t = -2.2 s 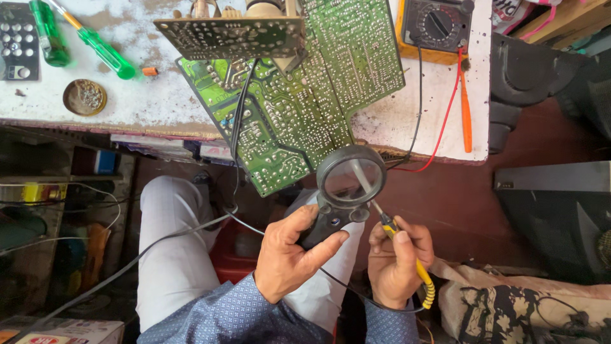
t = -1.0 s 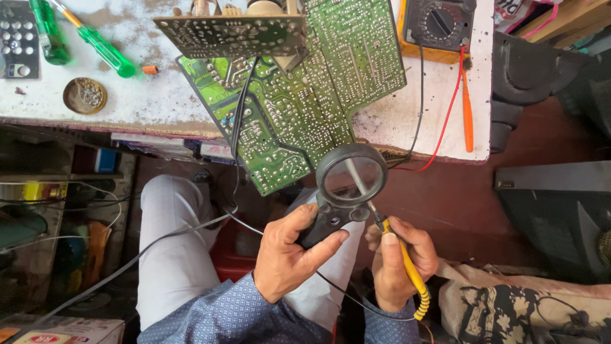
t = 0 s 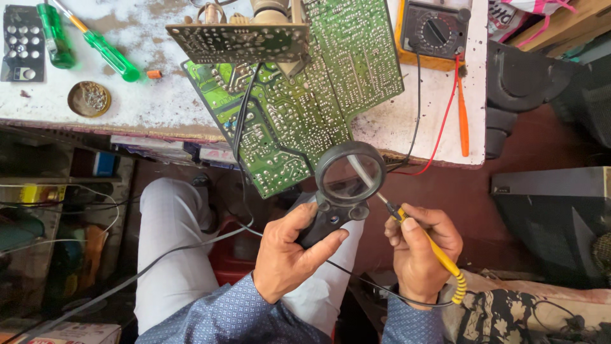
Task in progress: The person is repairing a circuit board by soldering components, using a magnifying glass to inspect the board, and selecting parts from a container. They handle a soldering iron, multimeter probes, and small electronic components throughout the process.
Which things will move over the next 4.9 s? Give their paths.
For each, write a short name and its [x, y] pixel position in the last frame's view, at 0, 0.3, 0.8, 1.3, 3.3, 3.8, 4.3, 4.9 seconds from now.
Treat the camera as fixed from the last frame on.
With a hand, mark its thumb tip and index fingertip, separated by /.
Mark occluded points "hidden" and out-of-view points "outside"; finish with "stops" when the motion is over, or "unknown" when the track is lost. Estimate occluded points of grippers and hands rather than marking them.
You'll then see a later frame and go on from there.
black magnifying glass: [341, 198] [342, 195] [334, 202] [312, 195] hidden [283, 201] [187, 237] outside
yellow soldering iron: [406, 221] [415, 222] [452, 185] [415, 44] [393, 42] [439, 139] [242, 242] [2, 210]
large green circuit board: [298, 102] [298, 102] [298, 102] [312, 90] [292, 88] [287, 111] stops
left hand: [342, 238]/[334, 211] [344, 234]/[336, 205] [341, 239]/[332, 222] [321, 232]/[313, 210] unknown
right hand: [411, 221]/[409, 210] [425, 229]/[422, 217] [450, 199]/[441, 173] [358, 71]/[395, 41] [342, 66]/[375, 40] [418, 158]/[418, 139] [241, 271]/[232, 253] [83, 265]/[52, 211]

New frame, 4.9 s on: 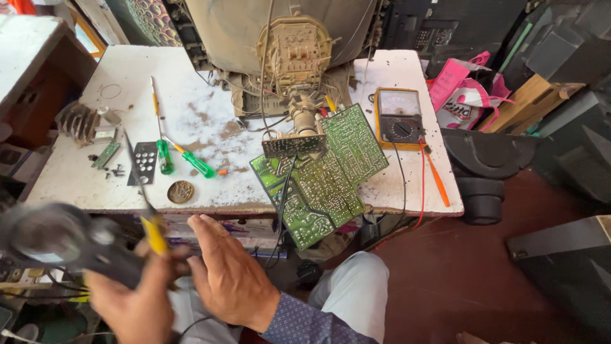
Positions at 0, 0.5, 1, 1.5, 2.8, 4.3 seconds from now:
black magnifying glass: [84, 247] outside outside [36, 197] [377, 190] [377, 195]
yellow soldering iron: [154, 232] outside [36, 168] [62, 159] hidden hidden
large green circuit board: [321, 179] [321, 179] [321, 179] [321, 179] [331, 165] [329, 166]
left hand: [161, 251]/[116, 234] outside [45, 186]/outside [54, 229]/[20, 223] [398, 218]/[386, 202] [400, 223]/[388, 210]
right hand: [196, 264]/[197, 221] [267, 266]/[259, 258] [294, 278]/[290, 268] [369, 157]/[382, 143] [384, 140]/[377, 142] [386, 137]/[376, 137]

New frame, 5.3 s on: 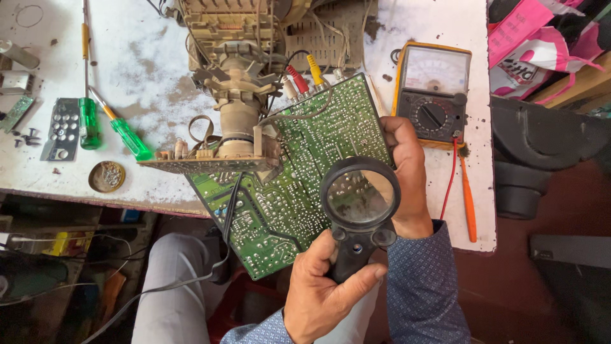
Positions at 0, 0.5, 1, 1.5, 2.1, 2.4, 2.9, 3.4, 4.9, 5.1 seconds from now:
black magnifying glass: [357, 224] [354, 223] [346, 250] [331, 270] [264, 311] [239, 322] [95, 343] [120, 332] [332, 279] [333, 281]
large green circuit board: [294, 175] [292, 179] [295, 170] [281, 182] stops
left hand: [381, 272]/[371, 245] [380, 273]/[370, 244] [368, 297]/[358, 267] [351, 317]/[344, 283] outside/[277, 323] outside/[249, 335] outside/[133, 343] [159, 343]/[151, 336] [345, 321]/[328, 307] [346, 322]/[334, 300]
right hand: [352, 160]/[369, 124] [351, 162]/[370, 134] [365, 145]/[371, 118] [415, 151]/[431, 140] outside [361, 332]/[362, 324] [151, 179]/[160, 164] [125, 270]/[123, 250] [357, 229]/[358, 215] [346, 239]/[349, 218]

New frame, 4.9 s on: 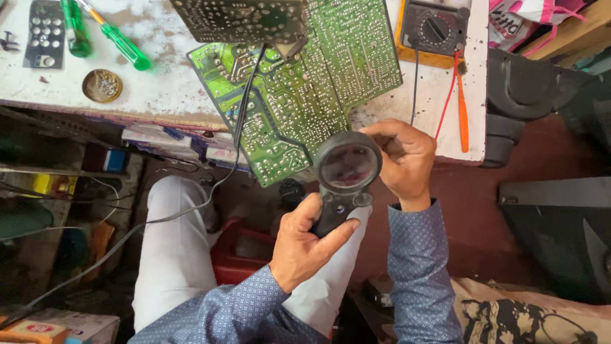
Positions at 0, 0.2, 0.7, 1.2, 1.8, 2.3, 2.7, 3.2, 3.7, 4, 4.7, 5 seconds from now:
left hand: [354, 225]/[337, 215] [356, 225]/[344, 207] [359, 227]/[348, 207] [360, 227]/[347, 210] [360, 228]/[348, 210] [359, 230]/[349, 205] [360, 229]/[350, 205] [358, 230]/[346, 209] stops
right hand: [367, 143]/[367, 130] [358, 149]/[360, 132] [358, 148]/[357, 137] [352, 148]/[352, 137] [353, 150]/[351, 137] [354, 147]/[358, 131] [355, 145]/[361, 129] [355, 146]/[354, 134] [355, 148]/[353, 135] [354, 148]/[353, 133] [350, 144]/[351, 133] [349, 143]/[350, 132]

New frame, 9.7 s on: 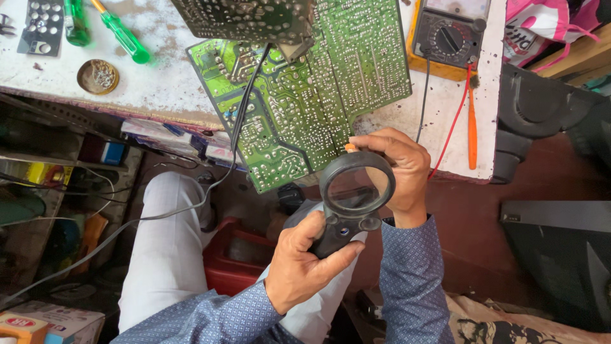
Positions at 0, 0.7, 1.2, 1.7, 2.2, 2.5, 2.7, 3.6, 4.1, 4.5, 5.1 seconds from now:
black magnifying glass: [348, 211] [310, 232] [131, 188] [94, 179] outside outside outside outside hidden hidden hidden
large green circuit board: [303, 94] [303, 94] [303, 94] [303, 94] [303, 94] [303, 94] [303, 94] [314, 101] [387, 59] [396, 68] [394, 71]
small orange capacitor: [350, 146] [388, 137] [274, 177] [189, 121] [104, 65] stops
left hand: [359, 250]/[350, 223] [297, 275]/[283, 264] [99, 230]/[96, 223] [28, 220]/[11, 208] outside outside [83, 122]/[73, 128] [332, 207]/[345, 171] [322, 149]/[340, 146] [330, 152]/[350, 151] [324, 156]/[346, 151]
right hand: [353, 158]/[356, 138] [385, 146]/[389, 141] [211, 199]/[213, 186] [26, 71]/[29, 64] [143, 251]/[144, 244] [290, 258]/[293, 253] [361, 206]/[367, 197] [368, 175]/[362, 161] [368, 170]/[377, 129] [394, 150]/[390, 132] [375, 157]/[381, 145]

